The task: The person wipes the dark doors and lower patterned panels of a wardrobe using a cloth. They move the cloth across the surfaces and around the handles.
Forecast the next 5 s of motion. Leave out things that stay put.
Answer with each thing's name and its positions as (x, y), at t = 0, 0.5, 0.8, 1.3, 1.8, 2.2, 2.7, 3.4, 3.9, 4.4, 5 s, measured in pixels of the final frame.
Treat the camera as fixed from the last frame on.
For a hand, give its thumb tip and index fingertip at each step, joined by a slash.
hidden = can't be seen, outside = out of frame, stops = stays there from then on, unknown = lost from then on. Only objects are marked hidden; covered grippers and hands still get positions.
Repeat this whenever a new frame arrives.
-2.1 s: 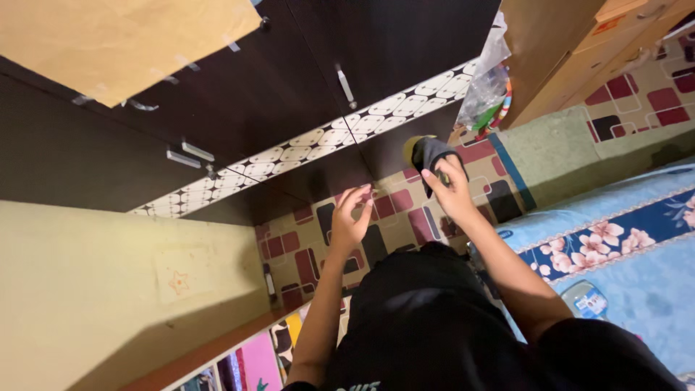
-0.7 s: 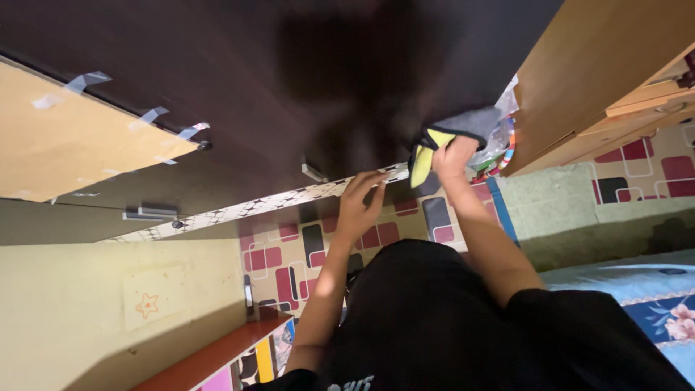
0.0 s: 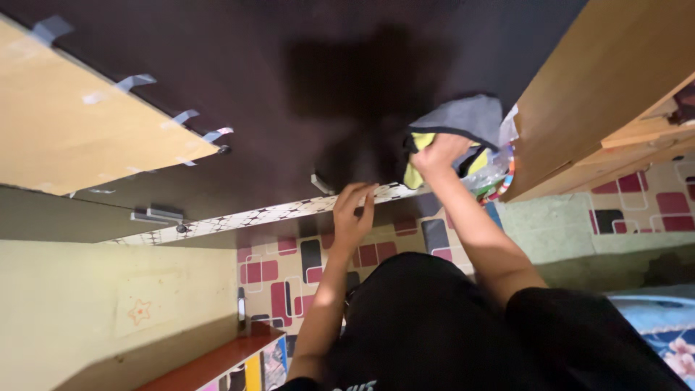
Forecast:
gray and yellow microfiber cloth: (454, 130) (341, 136) (365, 128) (475, 111) (375, 132) (361, 84) (396, 150) (409, 148) (392, 184) (406, 144) (417, 181)
left hand: (371, 194)/(374, 185) (334, 188)/(335, 183) (335, 190)/(336, 184) (340, 195)/(343, 189) (328, 198)/(330, 195) (324, 201)/(326, 197) (328, 207)/(329, 203) (334, 211)/(334, 206) (341, 215)/(341, 210) (353, 218)/(353, 212) (388, 219)/(390, 213)
right hand: (412, 130)/(431, 116) (318, 150)/(322, 140) (339, 144)/(338, 122) (454, 114)/(486, 96) (343, 147)/(342, 140) (321, 96)/(318, 82) (379, 166)/(377, 157) (390, 154)/(395, 134) (379, 200)/(380, 189) (370, 153)/(376, 138) (402, 186)/(404, 181)

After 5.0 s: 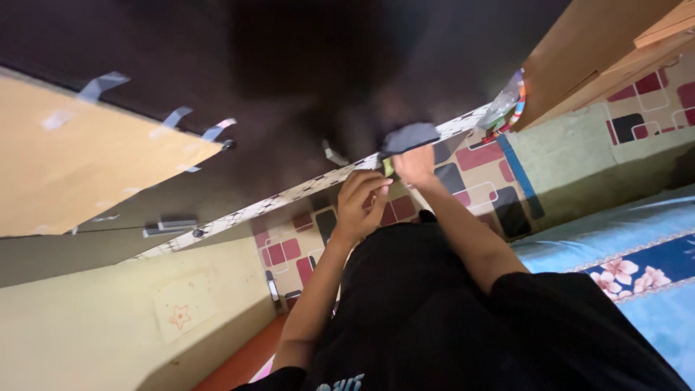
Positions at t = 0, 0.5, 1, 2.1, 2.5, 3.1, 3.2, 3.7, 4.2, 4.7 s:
gray and yellow microfiber cloth: (408, 140) (469, 99) (407, 85) (349, 26) outside outside outside (385, 105) (365, 41) outside
left hand: (386, 187)/(387, 181) (416, 163)/(417, 157) (399, 131)/(391, 115) (381, 106)/(359, 84) (373, 94)/(349, 70) (380, 102)/(370, 75) (374, 117)/(367, 89) (351, 156)/(353, 139) (352, 147)/(355, 130) (388, 95)/(388, 71)
right hand: (393, 149)/(395, 144) (424, 120)/(427, 110) (378, 115)/(374, 110) (303, 70)/(300, 60) outside (335, 10)/outside (323, 17)/outside (363, 127)/(357, 120) (324, 74)/(323, 63) outside

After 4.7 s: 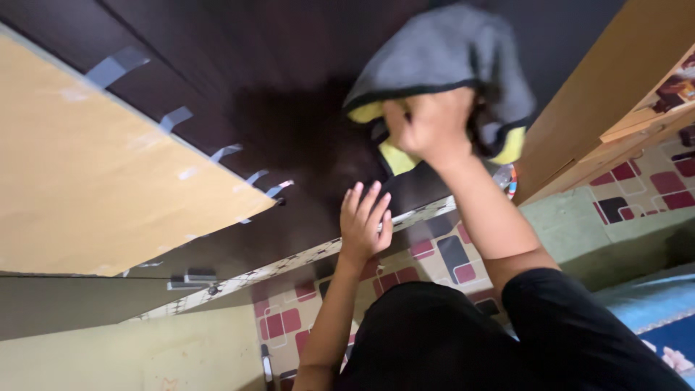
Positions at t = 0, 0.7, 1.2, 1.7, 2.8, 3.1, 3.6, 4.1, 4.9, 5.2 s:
gray and yellow microfiber cloth: (445, 74) (500, 131) (457, 202) (347, 244) (332, 283) (312, 289) (323, 214) (313, 241) (246, 260) (249, 253)
left hand: (387, 212)/(387, 195) (395, 187)/(378, 177) (389, 215)/(370, 195) (352, 266)/(335, 250) (292, 311)/(282, 296) (263, 309)/(259, 296) (256, 307)/(256, 295) (236, 319)/(237, 306) (204, 325)/(203, 311) (200, 327)/(200, 311)
right hand: (390, 103)/(392, 89) (468, 138)/(494, 115) (464, 179)/(457, 177) (375, 212)/(356, 219) (343, 257)/(332, 268) (330, 262)/(310, 271) (304, 237)/(304, 224) (302, 257)/(300, 255) (235, 272)/(224, 265) (239, 257)/(229, 248)

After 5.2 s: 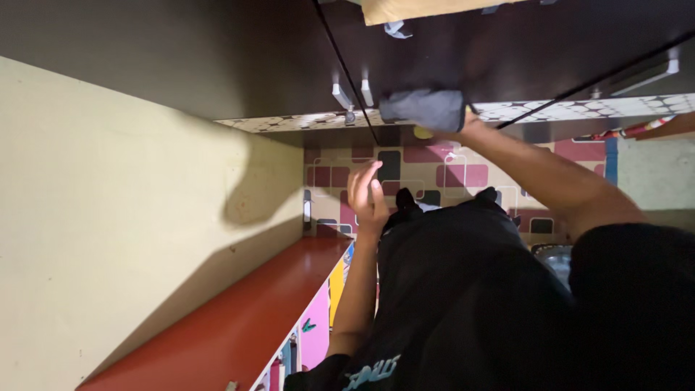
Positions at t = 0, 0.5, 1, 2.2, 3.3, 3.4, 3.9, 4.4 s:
gray and yellow microfiber cloth: (425, 111) (568, 75) (455, 97) (607, 115) outside (630, 86) (598, 154) (462, 235)
left hand: (375, 179)/(378, 163) (381, 180)/(384, 164) (392, 180)/(397, 164) (506, 175)/(518, 162) (588, 153)/(591, 137) (574, 158)/(578, 141) (526, 181)/(528, 167) (479, 256)/(458, 226)
right hand: (415, 112)/(397, 97) (540, 72)/(529, 54) (424, 114)/(423, 108) (589, 135)/(581, 102) (650, 59)/(657, 35) (603, 81)/(599, 67) (596, 156)/(595, 141) (471, 241)/(463, 233)

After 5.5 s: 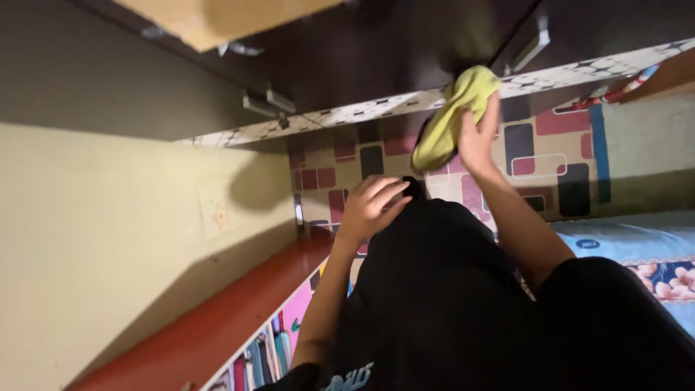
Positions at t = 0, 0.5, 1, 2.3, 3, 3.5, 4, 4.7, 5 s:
gray and yellow microfiber cloth: (454, 117) (467, 104) (367, 124) (600, 63) (606, 59) (424, 114) (431, 133) (377, 123) (394, 97)
left hand: (408, 199)/(405, 183) (409, 185)/(407, 174) (410, 171)/(409, 163) (438, 155)/(441, 142) (385, 82)/(366, 80) (366, 138)/(363, 135) (356, 177)/(353, 165) (352, 131)/(345, 136) (399, 129)/(387, 99)
right hand: (465, 115)/(474, 88) (461, 109)/(469, 94) (363, 131)/(365, 114) (641, 43)/(670, 29) (581, 67)/(630, 48) (414, 128)/(397, 120) (430, 142)/(428, 134) (414, 119)/(429, 114) (422, 102)/(437, 95)

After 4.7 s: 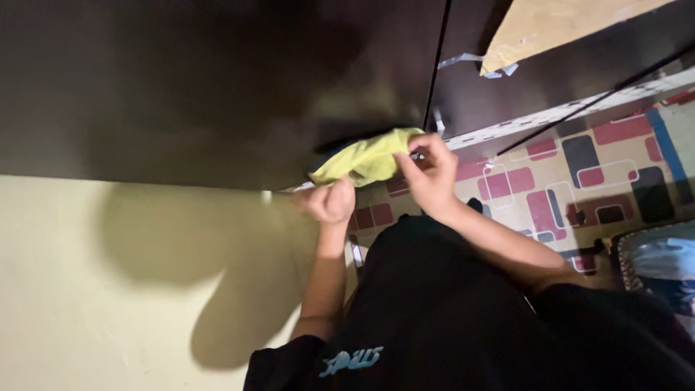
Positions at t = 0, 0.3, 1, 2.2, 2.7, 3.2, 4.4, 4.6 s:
gray and yellow microfiber cloth: (367, 159) (381, 137) (428, 129) (404, 142) (262, 164) (289, 161) (204, 178) (227, 189)
left hand: (348, 168)/(341, 172) (393, 162)/(378, 139) (420, 135)/(425, 120) (422, 147)/(421, 129) (275, 148)/(260, 137) (309, 161)/(280, 160) (238, 177)/(188, 193) (249, 177)/(220, 188)
right hand: (398, 153)/(409, 147) (401, 138)/(412, 131) (489, 146)/(491, 145) (463, 161)/(461, 162) (436, 169)/(434, 170) (415, 169)/(415, 169) (368, 186)/(368, 185) (368, 190)/(369, 189)

